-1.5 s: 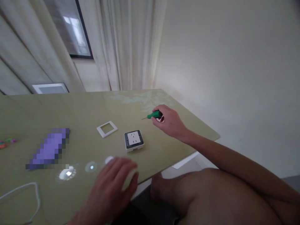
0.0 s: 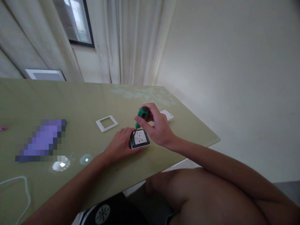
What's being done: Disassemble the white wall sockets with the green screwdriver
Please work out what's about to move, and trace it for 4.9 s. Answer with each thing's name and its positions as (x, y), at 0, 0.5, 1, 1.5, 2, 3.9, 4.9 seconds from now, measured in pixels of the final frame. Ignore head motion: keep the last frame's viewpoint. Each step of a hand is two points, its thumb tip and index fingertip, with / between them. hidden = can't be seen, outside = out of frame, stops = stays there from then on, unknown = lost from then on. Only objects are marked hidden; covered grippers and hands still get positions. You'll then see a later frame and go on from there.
black and white socket module: (139, 137) (140, 137) (140, 137) (140, 137) (140, 138) (140, 142) (140, 147)
white socket back box: (141, 147) (141, 147) (141, 146) (142, 147) (142, 147) (144, 152) (142, 160)
left hand: (142, 148)/(137, 132) (142, 148)/(138, 132) (142, 148)/(138, 132) (142, 148)/(138, 133) (141, 148)/(138, 131) (142, 150)/(141, 134) (138, 159)/(144, 138)
right hand: (134, 119)/(140, 112) (134, 118)/(140, 112) (134, 119)/(140, 111) (134, 118)/(141, 111) (136, 116)/(142, 109) (139, 119)/(132, 110) (141, 113)/(138, 103)

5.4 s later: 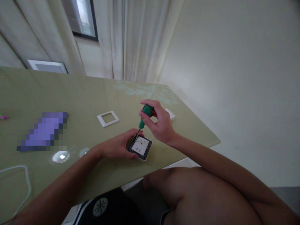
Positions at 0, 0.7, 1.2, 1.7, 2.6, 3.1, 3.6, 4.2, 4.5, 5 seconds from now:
green screwdriver: (144, 117) (142, 122) (143, 121) (144, 121) (133, 129) (134, 128) (137, 122) (140, 120) (142, 120) (142, 117)
white socket back box: (142, 159) (144, 157) (144, 157) (144, 157) (139, 156) (139, 156) (139, 156) (144, 152) (142, 152) (142, 152)
left hand: (138, 159)/(144, 137) (141, 156)/(142, 139) (142, 156)/(142, 138) (141, 156)/(142, 138) (136, 154)/(140, 143) (137, 154)/(140, 140) (137, 155)/(139, 139) (141, 148)/(142, 132) (139, 134)/(137, 138) (141, 134)/(138, 133)
right hand: (140, 115)/(140, 106) (137, 122)/(133, 109) (142, 118)/(132, 105) (137, 120)/(139, 113) (121, 130)/(122, 126) (122, 128)/(124, 125) (129, 119)/(132, 116) (133, 119)/(130, 113) (135, 120)/(129, 106) (132, 118)/(133, 102)

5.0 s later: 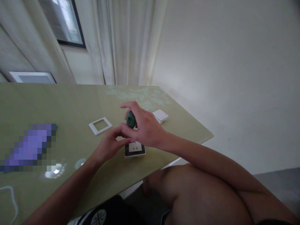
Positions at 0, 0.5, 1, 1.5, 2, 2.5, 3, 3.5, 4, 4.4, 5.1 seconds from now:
green screwdriver: (131, 122) (128, 120) (137, 113) (138, 117) (139, 117) (138, 118) (140, 119) (138, 117) (138, 119) (135, 118) (142, 117)
black and white socket module: (135, 148) (135, 148) (134, 144) (128, 143) (129, 143) (128, 143) (132, 145) stops
white socket back box: (135, 156) (135, 156) (138, 154) (132, 154) (132, 154) (129, 155) (133, 153) (132, 155) (132, 155) (132, 155) (135, 153)
left hand: (133, 138)/(131, 138) (132, 138)/(131, 138) (135, 155)/(134, 137) (130, 152)/(129, 136) (130, 153)/(129, 137) (132, 146)/(131, 134) (140, 135)/(137, 134) (139, 134)/(138, 134) (139, 134)/(137, 135) (139, 134)/(135, 134) (135, 153)/(134, 138)
right hand: (121, 124)/(120, 108) (121, 125)/(121, 106) (131, 117)/(133, 101) (133, 120)/(135, 107) (133, 121)/(136, 108) (133, 124)/(135, 118) (131, 124)/(134, 111) (132, 123)/(135, 111) (131, 125)/(132, 112) (130, 126)/(132, 114) (134, 120)/(135, 114)

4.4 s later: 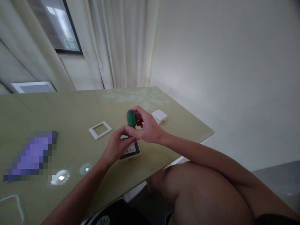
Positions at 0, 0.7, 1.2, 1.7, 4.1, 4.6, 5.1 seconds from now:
green screwdriver: (132, 120) (139, 119) (142, 116) (140, 114) (123, 131) (129, 126) (131, 127)
black and white socket module: (130, 149) (130, 146) (129, 147) (130, 148) (86, 121) (96, 122) (105, 123)
white socket back box: (131, 157) (135, 155) (135, 156) (136, 157) (127, 151) stops
left hand: (137, 136)/(134, 135) (135, 155)/(134, 140) (134, 155)/(135, 141) (135, 155)/(137, 143) (75, 119)/(80, 114) unknown
right hand: (127, 128)/(129, 116) (131, 123)/(132, 116) (133, 119)/(135, 112) (132, 117)/(134, 111) (111, 138)/(112, 132) (117, 131)/(118, 126) (119, 132)/(120, 126)

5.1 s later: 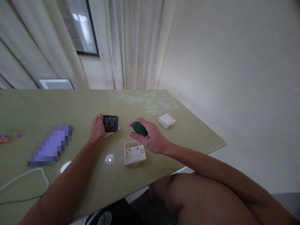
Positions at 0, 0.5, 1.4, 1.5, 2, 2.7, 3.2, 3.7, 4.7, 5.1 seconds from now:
green screwdriver: (140, 130) (140, 152) (127, 157) (131, 148) (166, 123) (151, 132) (145, 118) (154, 115) (168, 127) (168, 131)
black and white socket module: (115, 123) (124, 125) (121, 119) stops
white socket back box: (135, 153) (133, 153) (123, 144) (120, 142) (112, 136) (106, 139) stops
white switch box with black insert: (166, 121) (166, 121) (166, 121) (166, 121) (165, 120) (149, 138) (154, 144) (153, 149) (148, 149) (149, 149)
thin white square frame: hidden hidden hidden hidden hidden (147, 127) (142, 122) (139, 122) stops
right hand: (129, 134)/(129, 128) (132, 167)/(134, 153) (127, 159)/(125, 156) (131, 152)/(128, 147) (161, 125)/(166, 117) (145, 139)/(149, 121) (141, 124)/(147, 115) (143, 114)/(151, 119) (171, 112)/(164, 125) (169, 117)/(164, 129)

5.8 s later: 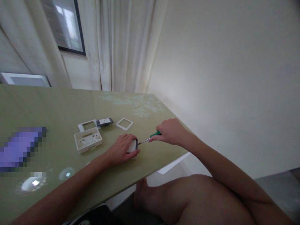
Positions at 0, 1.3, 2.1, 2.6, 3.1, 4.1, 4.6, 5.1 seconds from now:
green screwdriver: (155, 134) (155, 137) (151, 141) (151, 140) (154, 128) (150, 130) (144, 128) (142, 126)
white rocker cover: hidden (125, 144) (122, 142) (106, 140) stops
left hand: (139, 150)/(138, 142) (128, 136)/(130, 133) (125, 129)/(126, 128) (133, 145)/(132, 137) (137, 151)/(135, 136) stops
right hand: (148, 139)/(162, 134) (146, 140)/(160, 141) (148, 137)/(155, 148) (148, 137)/(153, 144) (149, 128)/(154, 123) (146, 131)/(152, 126) (141, 124)/(144, 123) (138, 119)/(141, 120)

